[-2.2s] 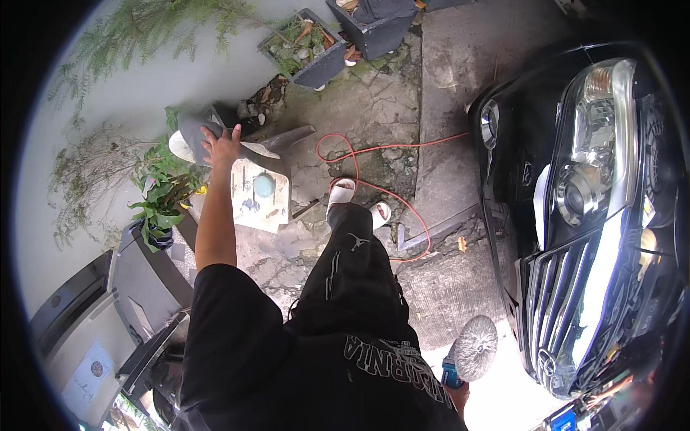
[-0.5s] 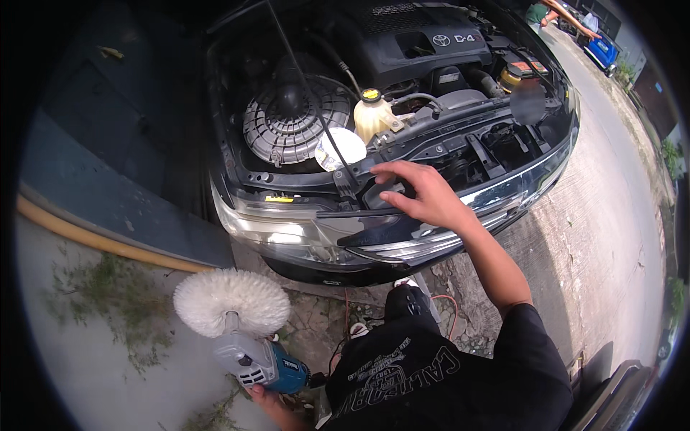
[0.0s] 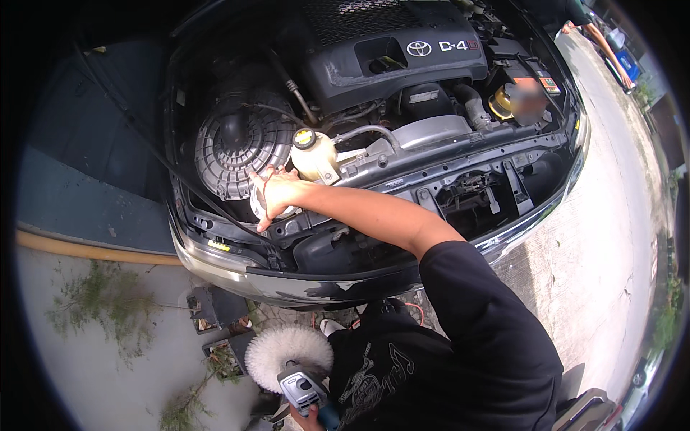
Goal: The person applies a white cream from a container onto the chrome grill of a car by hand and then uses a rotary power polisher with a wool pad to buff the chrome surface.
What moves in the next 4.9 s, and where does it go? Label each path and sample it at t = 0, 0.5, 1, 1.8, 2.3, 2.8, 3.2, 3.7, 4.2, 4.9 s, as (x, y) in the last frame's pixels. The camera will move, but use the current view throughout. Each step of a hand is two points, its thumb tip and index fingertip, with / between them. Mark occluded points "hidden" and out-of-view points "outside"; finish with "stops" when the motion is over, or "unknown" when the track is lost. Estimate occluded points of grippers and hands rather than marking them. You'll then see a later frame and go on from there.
blue rotary polisher with white wool pad: (299, 383) (290, 374) (285, 354) (293, 359) (303, 373) (310, 375) (313, 366) (324, 364) (345, 364) (442, 334)
small round tub of white cream: (270, 198) (251, 127) (365, 18) (358, 12) stops
left hand: (300, 399)/(294, 391) (303, 374)/(303, 369) (280, 339)/(288, 337) (283, 358)/(295, 356) (292, 386)/(308, 381) (296, 387)/(306, 382) (296, 373)/(309, 370) (305, 368)/(319, 366) (326, 371)/(340, 366) (434, 338)/(439, 336)
right hand: (265, 229)/(253, 170) (261, 156)/(259, 88) (354, 27)/outside (355, 22)/outside (371, 23)/(339, 6) (355, 21)/outside (406, 311)/(395, 288) (425, 315)/(437, 285) (483, 275)/(502, 245) (527, 282)/(530, 263)

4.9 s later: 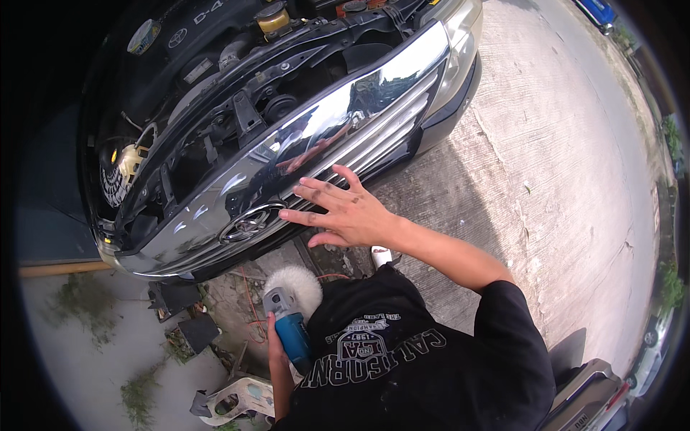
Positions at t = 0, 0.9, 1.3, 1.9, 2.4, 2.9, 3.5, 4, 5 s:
blue rotary polisher with white wool pad: (287, 309) (297, 309) (296, 309) (251, 329) (215, 345) hidden hidden hidden (202, 357)
left hand: (267, 312)/(288, 311) (278, 313)/(295, 310) (279, 311)/(301, 311) (237, 332)/(256, 327) (200, 348)/(219, 347) unknown
right hand: (313, 245)/(286, 215) (404, 145)/(387, 105) (303, 198)/(289, 153) (182, 308)/(147, 286) (146, 302)/(124, 280) (125, 78)/(106, 61) (162, 33)/(135, 34) (148, 43)/(126, 27) (146, 306)/(123, 289)

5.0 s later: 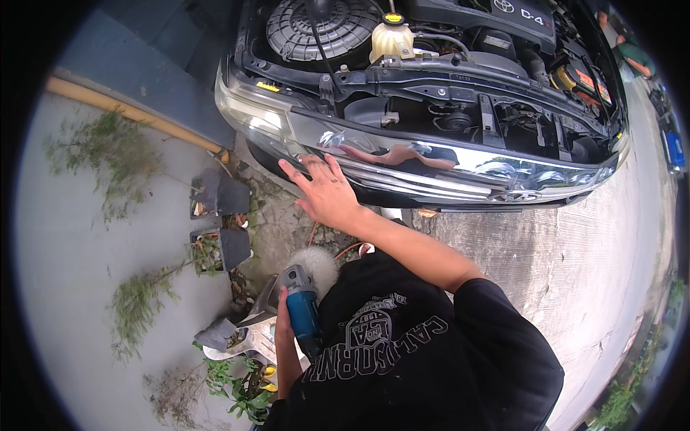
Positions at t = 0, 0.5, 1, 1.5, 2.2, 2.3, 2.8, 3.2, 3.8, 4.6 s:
blue rotary polisher with white wool pad: (304, 289) (309, 287) (332, 282) (410, 273) (439, 286) (438, 285) (444, 283) (432, 286) (443, 286) (423, 298)
left hand: (281, 286)/(303, 287) (287, 285)/(305, 288) (312, 278)/(328, 283) (398, 273)/(407, 276) (430, 286)/(434, 286) (432, 285)/(433, 286) (439, 282)/(438, 286) (425, 288)/(421, 286) (436, 285)/(439, 288) (415, 299)/(423, 300)
right hand: (301, 203)/(285, 162) (403, 203)/(432, 168) (470, 210)/(501, 183) (498, 235)/(515, 200) (577, 199)/(596, 184) (575, 205)/(593, 186) (586, 200)/(602, 182) (611, 182)/(620, 168) (574, 212)/(593, 191) (442, 229)/(447, 193)

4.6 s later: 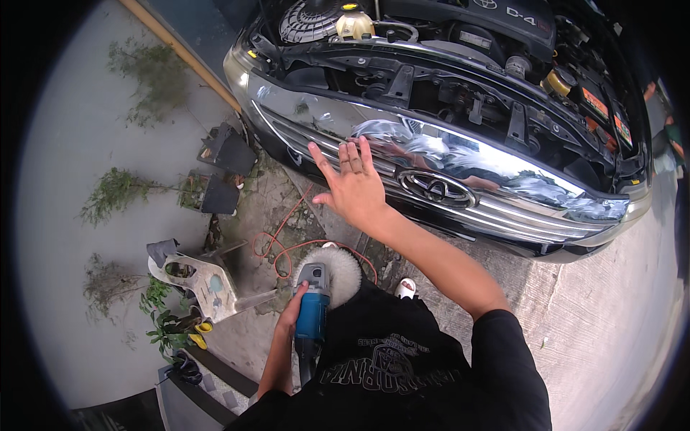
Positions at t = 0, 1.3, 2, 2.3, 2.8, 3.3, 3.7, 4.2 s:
blue rotary polisher with white wool pad: (318, 289) (249, 246) (305, 261) (318, 278) (291, 268) (235, 309) (273, 308) (276, 301)
left hand: (305, 281)/(321, 293) (231, 237)/(245, 247) (294, 253)/(307, 266) (307, 273)/(318, 283) (278, 277)/(276, 273) (210, 360)/(225, 282) (245, 361)/(276, 288) (246, 340)/(290, 276)
right hand: (321, 191)/(316, 141) (236, 159)/(243, 117) (358, 181)/(392, 140) (410, 199)/(447, 161) (467, 199)/(510, 175) (345, 295)/(272, 267) (344, 281)/(301, 258) (345, 292)/(309, 249)

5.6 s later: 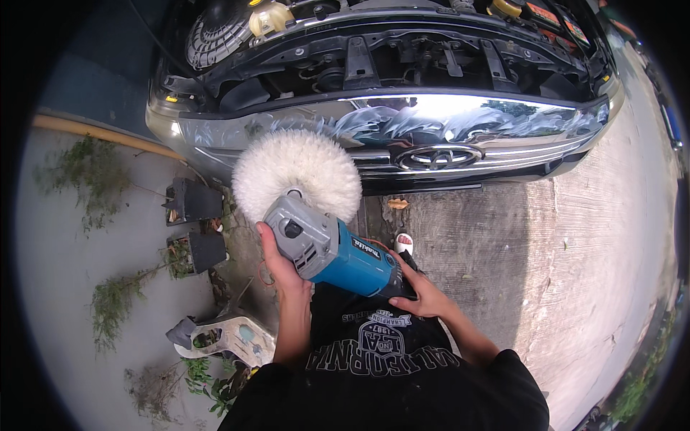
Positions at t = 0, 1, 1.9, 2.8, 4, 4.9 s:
blue rotary polisher with white wool pad: (313, 230) (306, 222) (364, 213) (361, 228) (336, 201) (373, 216)
left hand: (254, 227)/(284, 207) (246, 209)/(273, 190) (309, 177)/(337, 172) (314, 223)/(338, 205) (327, 198)/(330, 180) (322, 207)/(343, 190)
right hand: (391, 304)/(394, 251) (381, 300)/(391, 241) (422, 318)/(441, 258) (420, 291)/(431, 244) (372, 258)/(385, 213) (430, 308)/(447, 251)

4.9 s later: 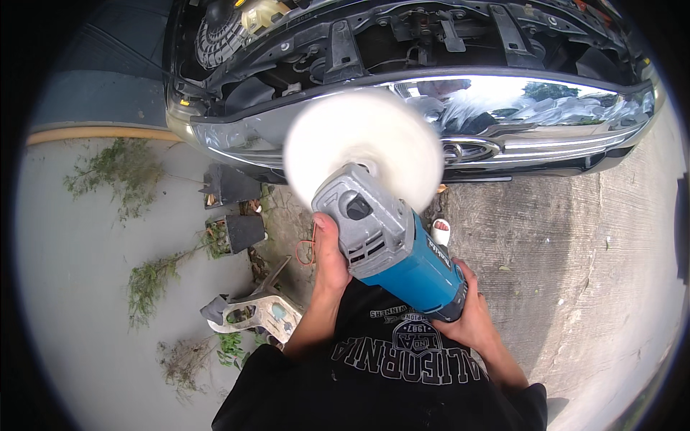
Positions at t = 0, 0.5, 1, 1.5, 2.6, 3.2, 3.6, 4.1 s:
blue rotary polisher with white wool pad: (373, 218) (306, 215) (337, 218) (332, 237) (283, 216) (373, 230) (327, 225) (284, 204)
left hand: (307, 213)/(342, 188) (240, 206)/(272, 182) (261, 207)/(300, 182) (272, 235)/(302, 210) (223, 213)/(253, 189) (310, 231)/(345, 208) (272, 227)/(295, 202) (242, 220)/(259, 192)
right hand: (434, 318)/(460, 258) (391, 319)/(417, 248) (418, 333)/(447, 260) (420, 321)/(434, 260) (376, 306)/(387, 234) (447, 315)/(468, 258) (408, 286)/(416, 235) (353, 246)/(361, 201)

